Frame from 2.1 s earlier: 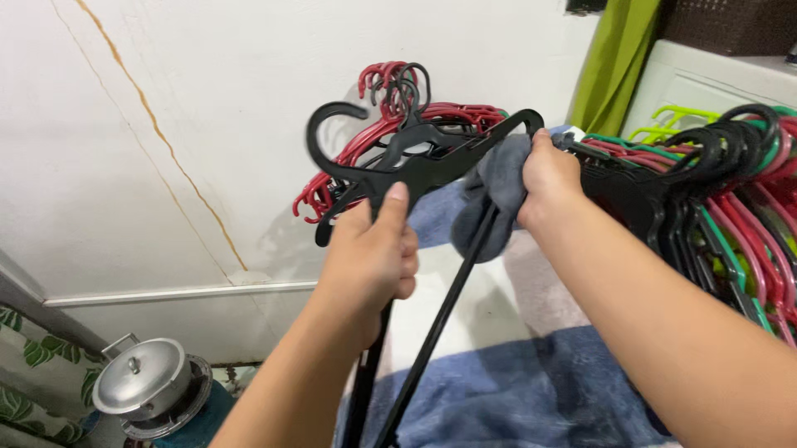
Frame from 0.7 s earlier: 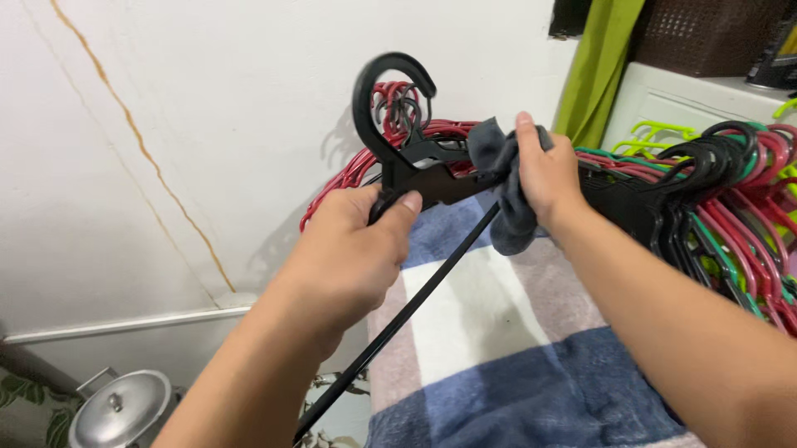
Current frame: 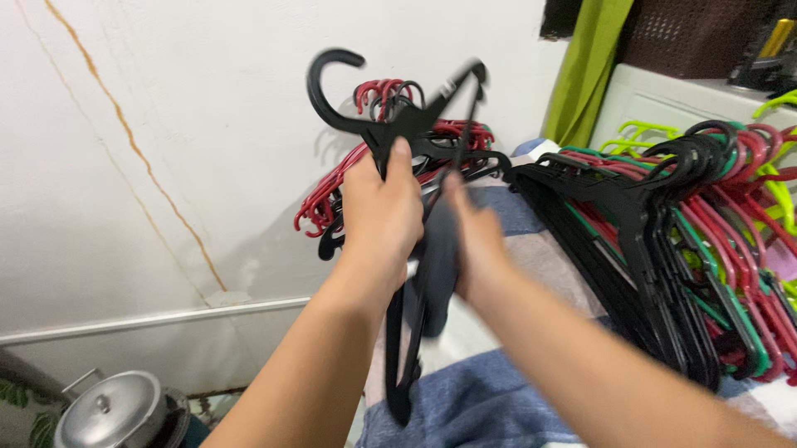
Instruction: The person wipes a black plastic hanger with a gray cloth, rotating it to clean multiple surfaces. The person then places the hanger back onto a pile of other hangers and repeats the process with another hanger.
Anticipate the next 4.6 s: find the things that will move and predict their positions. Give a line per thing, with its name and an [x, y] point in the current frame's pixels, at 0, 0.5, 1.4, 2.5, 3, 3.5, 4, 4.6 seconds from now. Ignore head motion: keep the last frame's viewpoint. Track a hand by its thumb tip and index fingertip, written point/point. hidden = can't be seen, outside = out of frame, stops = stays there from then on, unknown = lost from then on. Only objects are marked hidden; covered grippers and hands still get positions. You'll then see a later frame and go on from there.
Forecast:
gray cloth: [437, 268] [513, 354] [674, 220] [551, 201] [637, 262] [693, 190] [574, 166] [468, 182]
black plastic hanger: [405, 131] [390, 112] [525, 195] [492, 180] [518, 193] [608, 211] [616, 205] [616, 205]
black plastic hanger: [430, 147] [430, 147] [430, 147] [430, 147] [430, 147] [430, 147] [430, 147] [402, 138]
left hand: [401, 141]/[413, 176] [399, 114]/[417, 142] [554, 223]/[553, 214] [511, 214]/[515, 202] [542, 204]/[550, 200] [613, 218]/[615, 220] [517, 196]/[516, 174] [367, 190]/[371, 169]
right hand: [455, 181]/[434, 210] [479, 286]/[487, 284] [646, 171]/[655, 151] [576, 129]/[548, 153] [650, 204]/[649, 207] [681, 150]/[699, 135] [554, 126]/[561, 117] [443, 155]/[453, 150]

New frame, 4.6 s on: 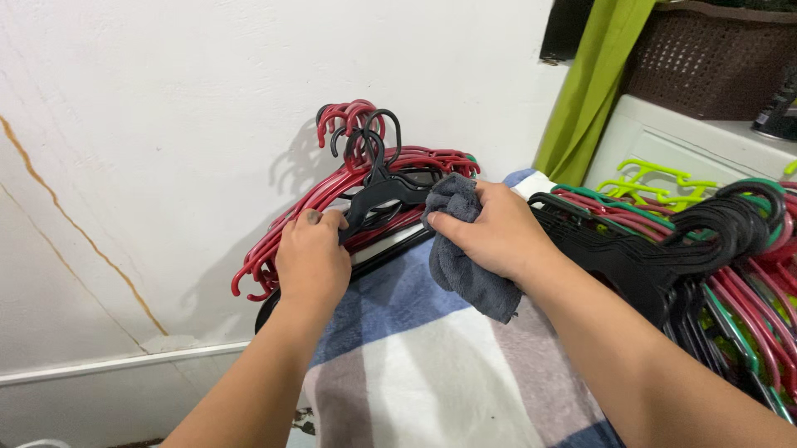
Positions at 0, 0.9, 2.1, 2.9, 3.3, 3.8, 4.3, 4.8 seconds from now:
gray cloth: [463, 255] [480, 263] [443, 277] [532, 441] [532, 422] [492, 342] [516, 340] [530, 369]
black plastic hanger: [380, 193] [386, 225] [409, 221] [472, 256] [495, 294] [450, 286] [409, 323] [387, 304]
left hand: [335, 249]/[340, 223] [360, 268]/[346, 261] [379, 233]/[425, 266] [434, 290]/[448, 269] [457, 341]/[446, 283] [416, 353]/[411, 289] [425, 313]/[429, 287] [406, 297]/[425, 277]
right hand: [432, 221]/[445, 209] [489, 194]/[478, 202] [458, 330]/[423, 290] [485, 343]/[484, 351] [495, 308]/[472, 300] [482, 247]/[461, 271] [501, 242]/[479, 264] [498, 270]/[489, 263]

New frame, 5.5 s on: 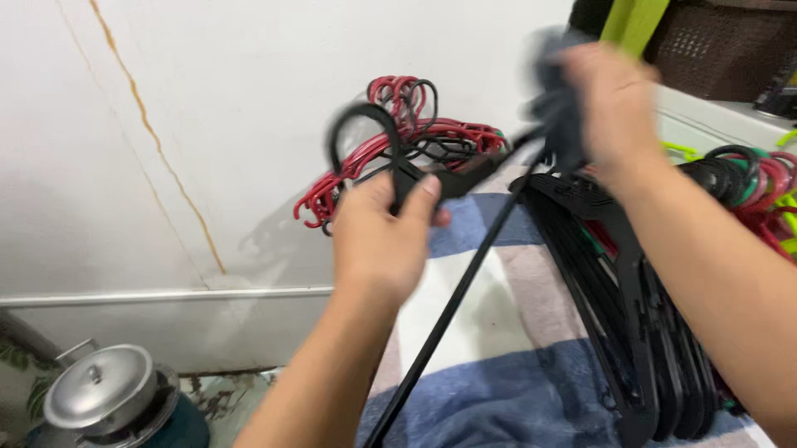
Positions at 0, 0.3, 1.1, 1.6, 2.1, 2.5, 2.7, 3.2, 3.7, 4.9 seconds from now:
gray cloth: [560, 106] [507, 162] [448, 257] [546, 296] [549, 166] [429, 207] [454, 197] [549, 157] [533, 240] [379, 180]
black plastic hanger: [423, 187] [420, 203] [363, 155] [393, 163] [334, 245] [383, 226] [386, 226] [381, 229] [324, 234] [353, 204]
left hand: [430, 178]/[437, 189] [428, 202]/[438, 210] [358, 146]/[368, 153] [354, 243]/[379, 230] [337, 220]/[364, 241] [393, 201]/[404, 220] [405, 208]/[408, 227] [394, 222]/[390, 248] [364, 253]/[336, 254] [225, 59]/[323, 69]
right hand: [563, 52]/[538, 71] [509, 105]/[506, 144] [446, 193]/[444, 228] [520, 238]/[510, 264] [541, 142]/[537, 146] [427, 175]/[417, 185] [465, 164]/[456, 174] [547, 121]/[540, 125] [499, 246]/[499, 235] [366, 203]/[345, 128]

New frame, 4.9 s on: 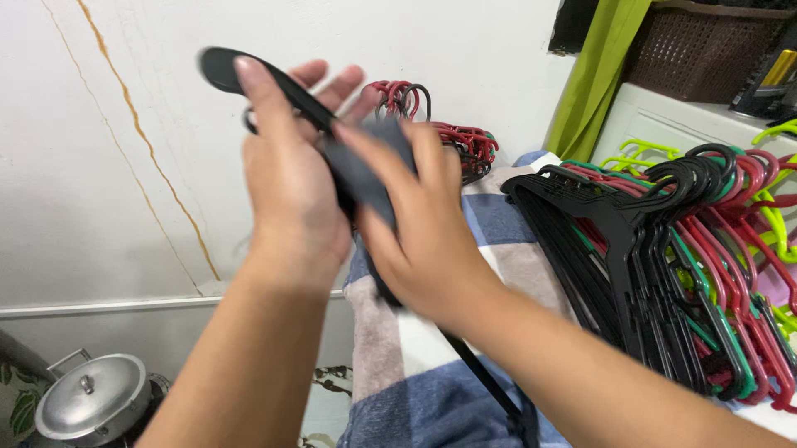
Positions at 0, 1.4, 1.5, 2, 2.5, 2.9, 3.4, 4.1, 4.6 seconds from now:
gray cloth: [374, 174] [476, 288] [481, 287] [531, 258] [502, 298] [467, 229] [492, 194] [528, 156] [514, 204]
black plastic hanger: [349, 199] [400, 129] [399, 128] [373, 109] [395, 119] [401, 81] [465, 136] [446, 157] [472, 205]
left hand: [225, 58]/[320, 69] [303, 139]/[331, 116] [291, 141]/[324, 116] [313, 157]/[359, 121] [296, 100]/[299, 91] [412, 174]/[413, 157] [473, 253]/[473, 230] [398, 168]/[433, 160] [407, 183]/[445, 163]
right hand: [361, 197]/[341, 124] [448, 271]/[470, 265] [459, 269]/[474, 271] [522, 196]/[514, 217] [495, 255]/[492, 273] [470, 167]/[466, 193] [483, 120]/[475, 154] [500, 125]/[532, 118] [506, 100]/[500, 152]

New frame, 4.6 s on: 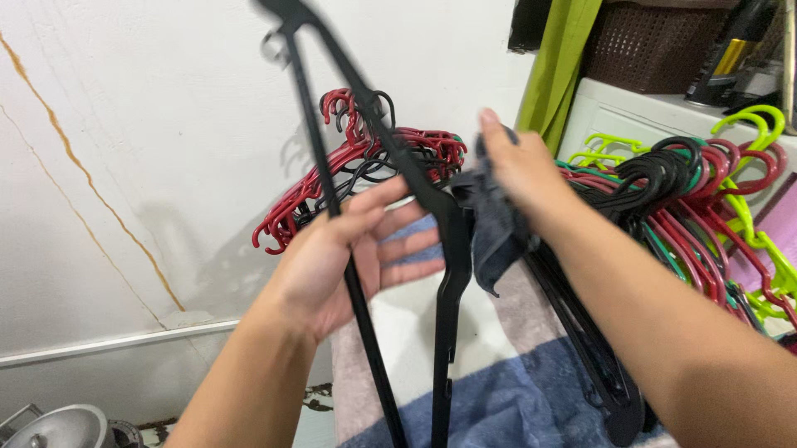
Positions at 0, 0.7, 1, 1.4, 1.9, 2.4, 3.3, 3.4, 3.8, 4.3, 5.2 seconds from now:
gray cloth: [494, 218] [488, 195] [495, 177] [495, 179] [453, 156] [489, 213] [477, 244] [482, 256] [482, 236] [476, 256] [483, 325]
black plastic hanger: [451, 224] [419, 186] [431, 164] [412, 187] [447, 203] [423, 198] [413, 193] [414, 194] [411, 185] [326, 161] [224, 166]
left hand: [380, 208]/[419, 182] [434, 182]/[451, 200] [443, 155]/[462, 179] [420, 191]/[411, 187] [473, 228]/[475, 204] [442, 219]/[446, 215] [405, 194]/[416, 183] [401, 200]/[412, 195] [404, 188]/[409, 187] [353, 186]/[371, 188] [238, 179]/[286, 182]
right hand: [478, 111]/[476, 164] [448, 119]/[472, 152] [528, 110]/[490, 139] [555, 123]/[511, 136] [459, 126]/[445, 154] [522, 148]/[489, 166] [438, 250]/[435, 234] [441, 272]/[443, 243] [444, 247]/[449, 236] [443, 274]/[476, 243] [455, 270]/[442, 270]

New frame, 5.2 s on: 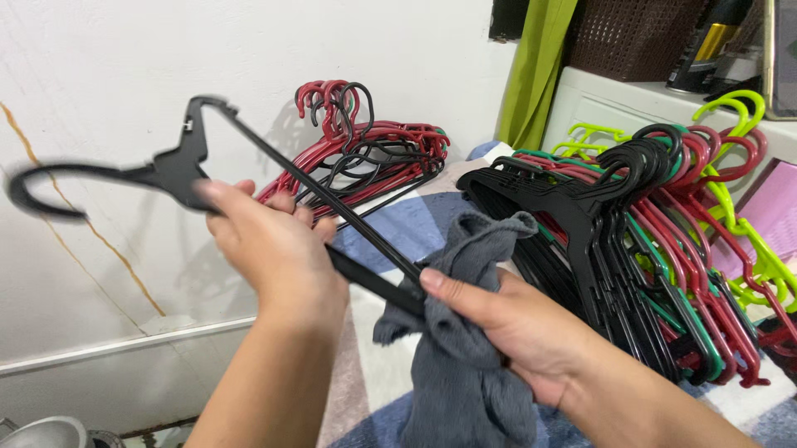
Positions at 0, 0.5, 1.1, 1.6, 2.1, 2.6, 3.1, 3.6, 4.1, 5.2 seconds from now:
gray cloth: [467, 330] [465, 337] [478, 248] [483, 217] [510, 201] [357, 269] [380, 225] [413, 192] [368, 226] [416, 231]
black plastic hanger: [184, 174] [284, 121] [326, 204] [299, 212] [267, 254] [312, 263] [337, 252] [349, 267] [351, 260] [381, 219]
left hand: [203, 187]/[256, 188] [312, 158]/[337, 176] [330, 193]/[342, 214] [295, 200]/[309, 215] [269, 242]/[279, 264] [312, 206]/[345, 256] [315, 211]/[353, 263] [314, 233]/[360, 278] [312, 205]/[382, 261] [365, 192]/[409, 211]
right hand: [436, 274]/[425, 273] [409, 299]/[427, 271] [452, 192]/[447, 204] [489, 148]/[468, 163] [473, 159]/[473, 169] [365, 240]/[384, 212] [400, 238]/[392, 206] [429, 182]/[432, 179] [381, 270]/[371, 223] [397, 244]/[391, 216]

